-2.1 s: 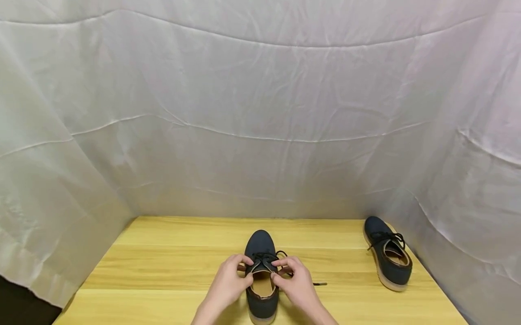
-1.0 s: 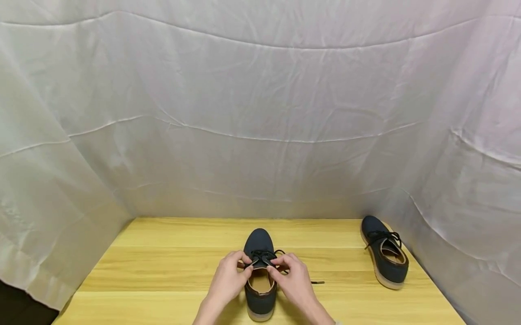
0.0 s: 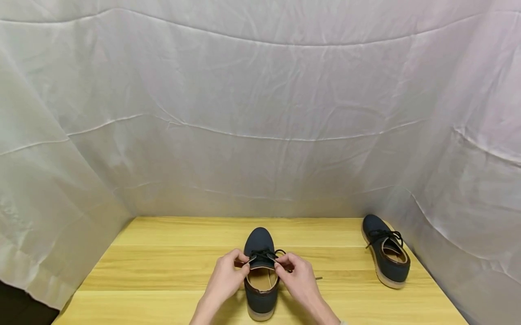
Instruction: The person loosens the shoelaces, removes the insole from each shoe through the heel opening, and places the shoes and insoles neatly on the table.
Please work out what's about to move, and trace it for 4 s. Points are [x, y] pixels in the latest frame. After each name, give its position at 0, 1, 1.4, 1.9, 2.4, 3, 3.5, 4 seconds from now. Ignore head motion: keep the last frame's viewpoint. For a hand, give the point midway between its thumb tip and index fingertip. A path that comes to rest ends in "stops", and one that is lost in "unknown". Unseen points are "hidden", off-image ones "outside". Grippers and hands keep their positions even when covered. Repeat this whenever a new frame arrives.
left hand: [251, 265] [244, 262] [241, 261] [243, 263] [247, 267] [253, 266] [246, 248] [251, 233]
right hand: [277, 264] [285, 260] [286, 259] [285, 260] [281, 262] [275, 263] [276, 266] [269, 284]

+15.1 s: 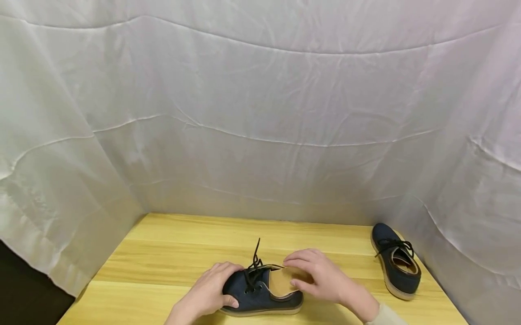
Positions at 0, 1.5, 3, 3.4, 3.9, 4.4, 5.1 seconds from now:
tan insole: [280, 282] [278, 282] [283, 281] [285, 279] [288, 278] [294, 277] [302, 276]
right hand: [287, 273] [291, 288] [303, 283] [307, 282] [309, 281] [315, 281] [324, 280]

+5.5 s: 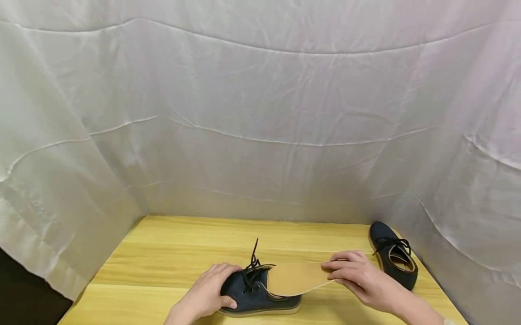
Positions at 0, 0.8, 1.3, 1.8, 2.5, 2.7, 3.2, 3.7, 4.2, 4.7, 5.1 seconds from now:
tan insole: [308, 275] [322, 242] [335, 234] [340, 241] [336, 249] [333, 250] stops
right hand: [332, 279] [345, 257] [351, 249] [351, 249] [339, 257] [334, 258] [329, 259] [327, 243] [295, 262] [285, 271] [288, 276]

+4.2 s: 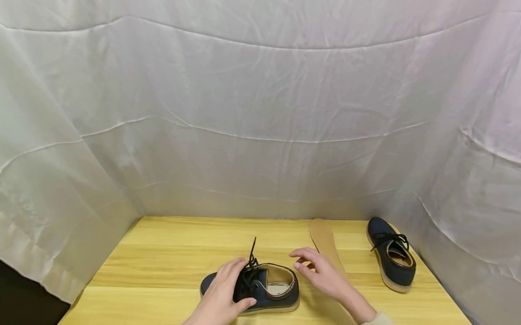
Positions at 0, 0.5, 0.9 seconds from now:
right hand: [292, 260] [282, 269] [286, 274]

